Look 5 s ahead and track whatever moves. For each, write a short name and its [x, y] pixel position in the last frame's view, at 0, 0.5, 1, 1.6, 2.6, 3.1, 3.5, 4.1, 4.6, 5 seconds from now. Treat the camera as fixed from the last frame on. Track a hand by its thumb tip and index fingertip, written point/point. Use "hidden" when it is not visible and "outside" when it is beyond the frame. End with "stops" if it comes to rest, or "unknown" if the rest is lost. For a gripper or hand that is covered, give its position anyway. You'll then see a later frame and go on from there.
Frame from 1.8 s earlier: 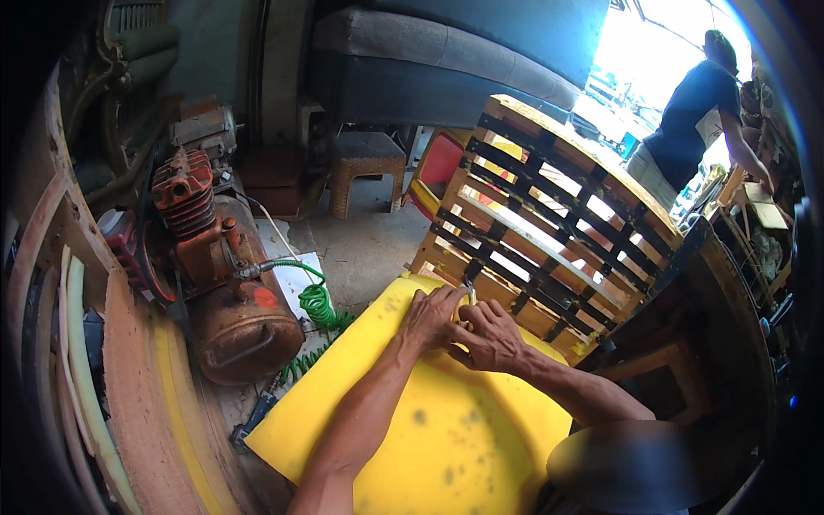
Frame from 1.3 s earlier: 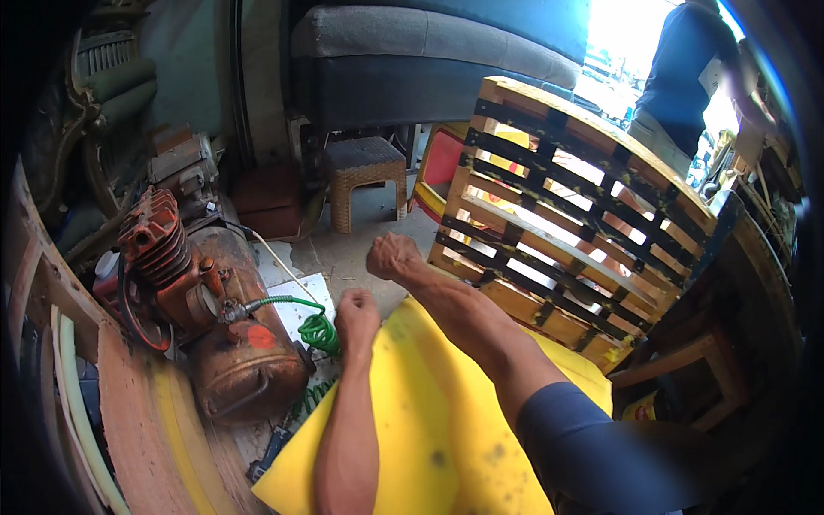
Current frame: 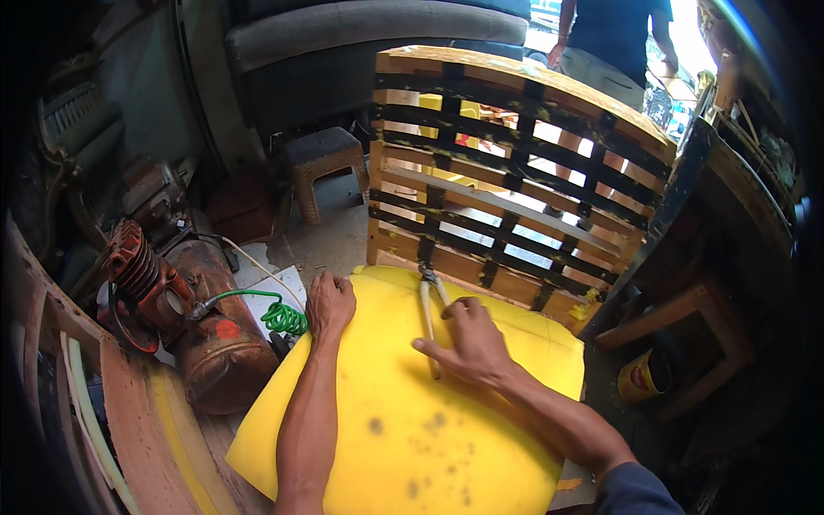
pincers with cream handles: [434, 315] [466, 326] [422, 308] [468, 298] [530, 362] [505, 337] [478, 322] [531, 327] [501, 333] [470, 323]
short black webbing strap: [430, 229] [430, 229] [430, 224] [430, 225] [497, 246] stops
left hand: [342, 278]/[335, 282] [390, 239]/[391, 250] [422, 231]/[420, 248] [418, 240]/[417, 260] [470, 233]/[465, 236] [491, 260]/[495, 258] [466, 234]/[491, 248] [468, 238]/[489, 253] [467, 237]/[488, 253] [468, 237]/[492, 258]
right hand: [425, 350]/[450, 322] [464, 340]/[457, 322] [428, 306]/[422, 297] [455, 285]/[456, 298] [520, 372]/[513, 341] [496, 340]/[490, 321] [471, 317]/[466, 308] [520, 336]/[520, 336] [495, 327]/[485, 319] [470, 315]/[465, 305]

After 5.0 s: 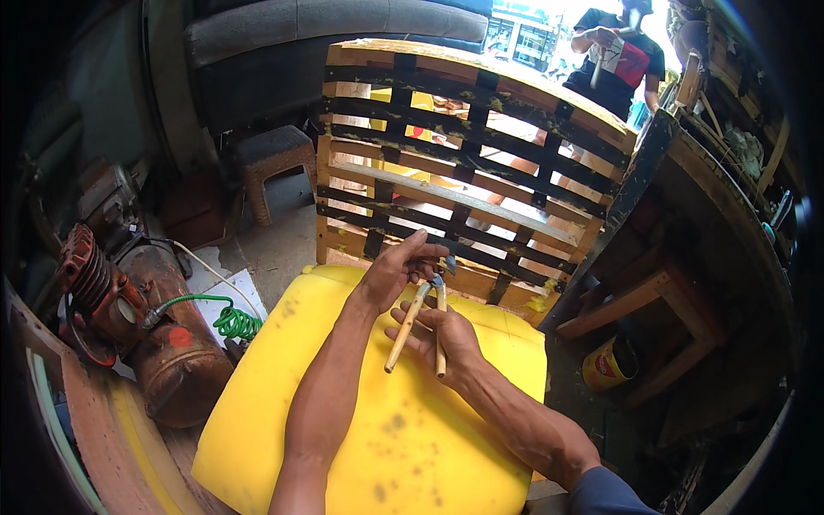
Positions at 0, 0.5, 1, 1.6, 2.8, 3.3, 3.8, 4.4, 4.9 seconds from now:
pincers with cream handles: [424, 319] [427, 318] [419, 322] [437, 323] [462, 344] [435, 323] [410, 315] [464, 323] [531, 369]
left hand: [419, 231]/[445, 252] [419, 232]/[444, 255] [419, 238]/[442, 258] [400, 232]/[415, 241] [442, 265]/[433, 266] [416, 241]/[405, 243] [418, 248]/[408, 250] [415, 257]/[405, 258] [502, 264]/[491, 282]
right hand: [424, 311]/[419, 302] [427, 311]/[421, 299] [417, 303]/[413, 301] [435, 313]/[425, 309] [453, 339]/[448, 329] [435, 310]/[424, 307] [417, 293]/[411, 293] [448, 324]/[448, 317] [525, 364]/[519, 350]

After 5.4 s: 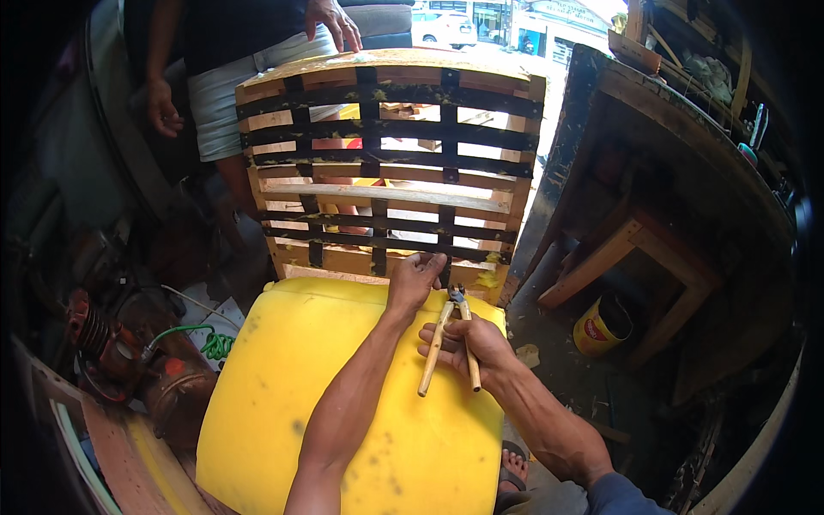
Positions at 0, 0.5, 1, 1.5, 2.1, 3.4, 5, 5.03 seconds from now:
pincers with cream handles: [453, 335] [467, 332] [438, 327] [442, 329] [515, 315] [434, 327] [550, 428] [549, 427]
short black webbing strap: [445, 247] [449, 241] [441, 240] [440, 240] [442, 237] [443, 235] [442, 279] [442, 279]
left hand: [443, 256]/[438, 267] [470, 262]/[463, 277] [430, 246]/[420, 273] [433, 251]/[429, 276] [433, 255]/[432, 276] [435, 257]/[434, 277] [497, 239]/[464, 210] [498, 245]/[463, 211]
right hand: [449, 326]/[443, 319] [462, 325]/[462, 311] [436, 314]/[436, 307] [431, 309]/[439, 308] [497, 319]/[491, 293] [426, 313]/[429, 304] [545, 442]/[560, 419] [544, 442]/[559, 418]

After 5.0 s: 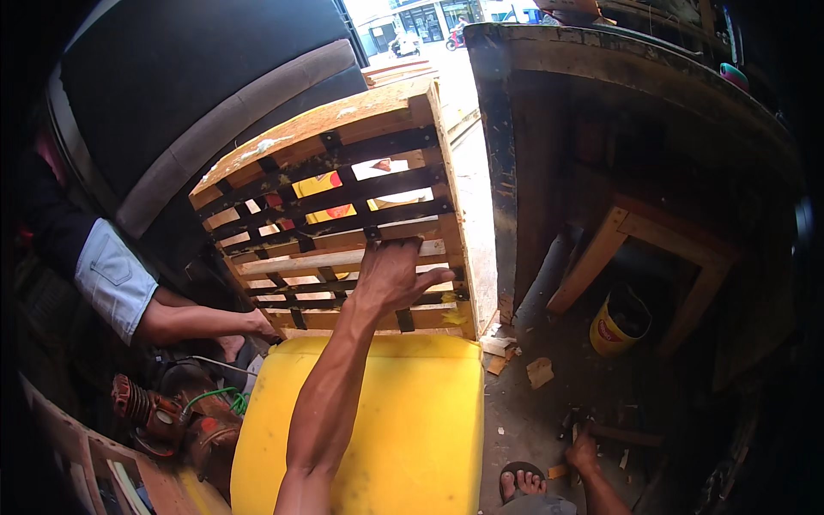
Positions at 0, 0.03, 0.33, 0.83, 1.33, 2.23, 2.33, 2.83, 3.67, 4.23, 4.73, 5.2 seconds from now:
pincers with cream handles: [578, 434] [577, 433] [571, 434] [573, 434] [578, 432] [571, 431] [571, 431] [564, 435] [566, 438] [570, 428] [542, 311] [448, 203]
wooden slat: [337, 260] [337, 260] [338, 279] [318, 255] [306, 286] [332, 268] [333, 273] [327, 283] [328, 269] stops
left hand: [450, 271]/[417, 247] [453, 278]/[416, 247] [448, 312]/[411, 280] [430, 273]/[391, 238] [411, 355]/[366, 287] [424, 273]/[413, 256] [428, 289]/[419, 271] [432, 303]/[411, 283] [423, 242]/[403, 221] [349, 235]/[346, 228] [389, 242]/[375, 231] [384, 224]/[394, 226]
right hand: [573, 450]/[588, 423] [572, 450]/[588, 422] [564, 450]/[582, 421] [564, 443]/[578, 418] [565, 438]/[577, 419] [565, 441]/[583, 420] [565, 444]/[585, 419] [560, 444]/[576, 422] [561, 446]/[578, 425] [562, 423]/[563, 409] [544, 334]/[546, 287] [447, 236]/[434, 196]

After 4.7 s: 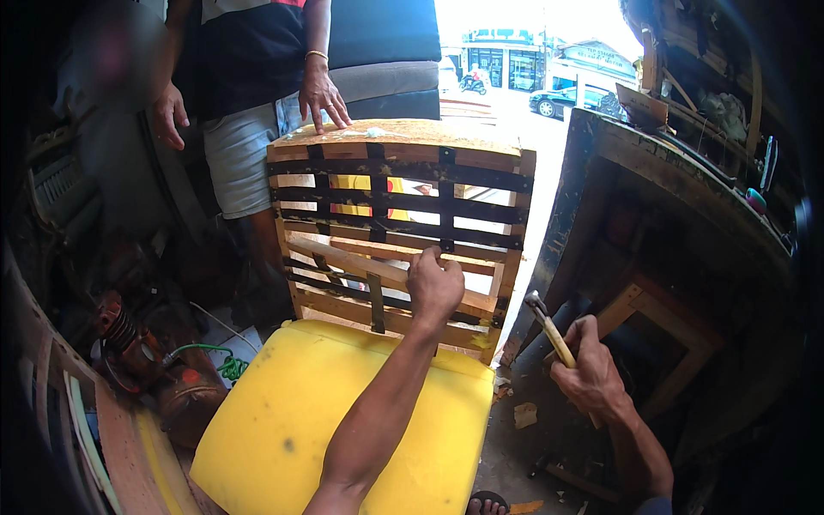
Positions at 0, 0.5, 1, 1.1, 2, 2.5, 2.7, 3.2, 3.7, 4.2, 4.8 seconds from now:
pincers with cream handles: [564, 353] [516, 245] [526, 244] [527, 242] [538, 238] [525, 267] [510, 285] [525, 270] [543, 200] [519, 200] [536, 244]
left hand: [448, 262]/[434, 249] [447, 246]/[454, 250] [457, 236]/[466, 246] [460, 234]/[469, 248] [414, 268]/[432, 262] [412, 275]/[432, 273] [409, 283]/[426, 278] [441, 250]/[451, 248] [448, 256]/[456, 241] [447, 260]/[459, 255] [439, 268]/[456, 264]
right hand: [562, 371]/[571, 334] [507, 271]/[506, 236] [501, 294]/[507, 265] [504, 292]/[509, 264] [524, 242]/[534, 233] [522, 275]/[528, 257] [511, 305]/[525, 288] [515, 280]/[519, 266] [513, 261]/[526, 239] [496, 232]/[494, 208] [521, 254]/[529, 241]

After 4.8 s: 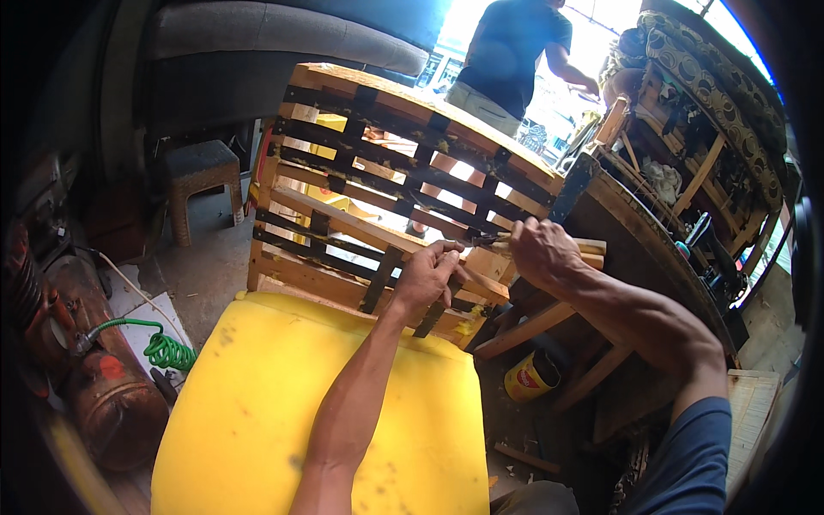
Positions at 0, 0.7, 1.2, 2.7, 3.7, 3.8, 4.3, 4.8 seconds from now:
pincers with cream handles: [534, 246] [521, 283] [559, 418] [500, 291] [445, 276] [447, 272] [480, 283] [504, 274]
left hand: [454, 252]/[462, 250] [450, 259]/[456, 253] [491, 225]/[468, 207] [399, 284]/[402, 258] [399, 276]/[401, 260] [396, 273]/[396, 256] [406, 271]/[408, 258] [408, 273]/[412, 257]
right hand: [520, 252]/[527, 242] [526, 289]/[527, 278] [540, 419]/[544, 420] [492, 280]/[488, 289] [459, 250]/[436, 250] [458, 241]/[450, 243] [462, 265]/[461, 269] [497, 279]/[500, 276]

